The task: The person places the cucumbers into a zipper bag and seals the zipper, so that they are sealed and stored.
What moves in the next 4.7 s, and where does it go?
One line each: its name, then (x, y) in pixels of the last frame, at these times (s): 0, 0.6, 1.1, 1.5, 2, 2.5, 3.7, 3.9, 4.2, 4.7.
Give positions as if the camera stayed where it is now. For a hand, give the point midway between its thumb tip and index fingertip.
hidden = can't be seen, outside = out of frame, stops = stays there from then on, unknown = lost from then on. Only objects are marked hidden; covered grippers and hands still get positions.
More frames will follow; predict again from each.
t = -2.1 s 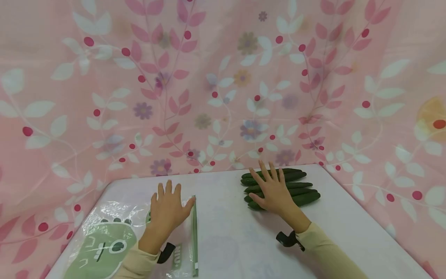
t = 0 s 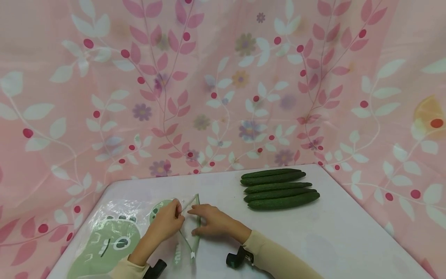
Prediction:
left hand: (178, 218) (174, 214) (169, 221) (167, 208) (174, 208) stops
right hand: (187, 223) (188, 222) (189, 221) (190, 220) (197, 212) (241, 200) (293, 199) (298, 201) (300, 203) (301, 203)

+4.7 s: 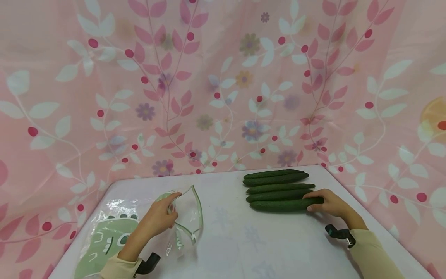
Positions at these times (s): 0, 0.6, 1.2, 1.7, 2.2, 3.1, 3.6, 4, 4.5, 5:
green cucumber: (286, 205) (274, 200) (258, 200) (245, 198) (229, 200) (198, 207) (190, 208) (186, 210) (179, 219) (184, 217)
left hand: (176, 204) (178, 205) (177, 204) (178, 204) (179, 205) (181, 206) stops
right hand: (304, 205) (292, 201) (276, 200) (263, 198) (247, 200) (216, 207) (208, 208) (200, 210) (196, 221) (206, 223)

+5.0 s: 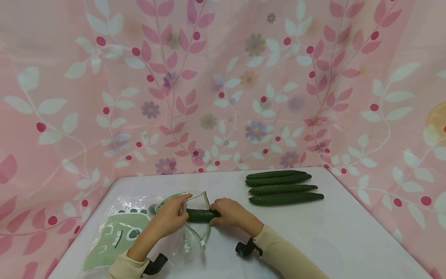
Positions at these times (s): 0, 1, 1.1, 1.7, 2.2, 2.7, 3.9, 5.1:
green cucumber: (187, 215) (172, 204) (171, 204) (166, 205) (163, 210) (162, 210) (158, 208) (158, 208)
left hand: (187, 205) (190, 207) (190, 207) (190, 208) (191, 208) (190, 209) (191, 209) (190, 216)
right hand: (208, 221) (194, 210) (192, 210) (189, 211) (189, 212) (200, 214) (199, 210) (285, 189)

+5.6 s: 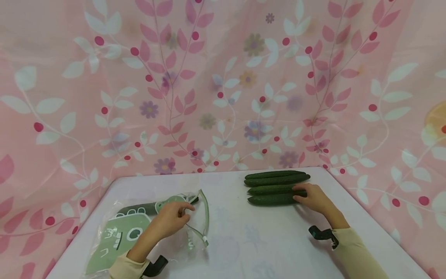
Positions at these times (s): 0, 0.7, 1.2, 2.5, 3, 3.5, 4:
green cucumber: (284, 199) (281, 201) (278, 195) (233, 205) (214, 208) (199, 211) (198, 216)
right hand: (292, 195) (296, 201) (293, 197) (250, 206) (232, 208) (218, 212) (217, 215)

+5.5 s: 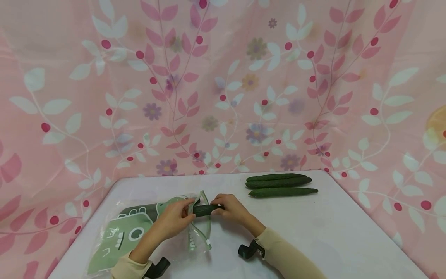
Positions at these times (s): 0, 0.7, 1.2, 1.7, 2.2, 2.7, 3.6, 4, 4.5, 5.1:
green cucumber: (190, 212) (181, 214) (174, 215) (172, 215) stops
right hand: (208, 211) (198, 212) (190, 212) (190, 213) (200, 213) (213, 208) (284, 187) (293, 190) (295, 198) (293, 197)

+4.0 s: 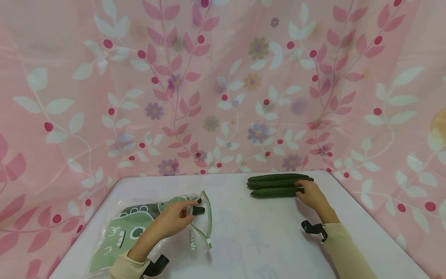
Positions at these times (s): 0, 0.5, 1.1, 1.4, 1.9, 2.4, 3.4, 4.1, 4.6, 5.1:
green cucumber: (284, 192) (281, 195) (279, 195) (273, 195) (262, 197) (248, 200) (218, 213) (202, 217) (194, 218) (190, 222)
right hand: (295, 190) (297, 198) (295, 198) (288, 197) (277, 197) (264, 201) (236, 214) (218, 218) (208, 220) (204, 224)

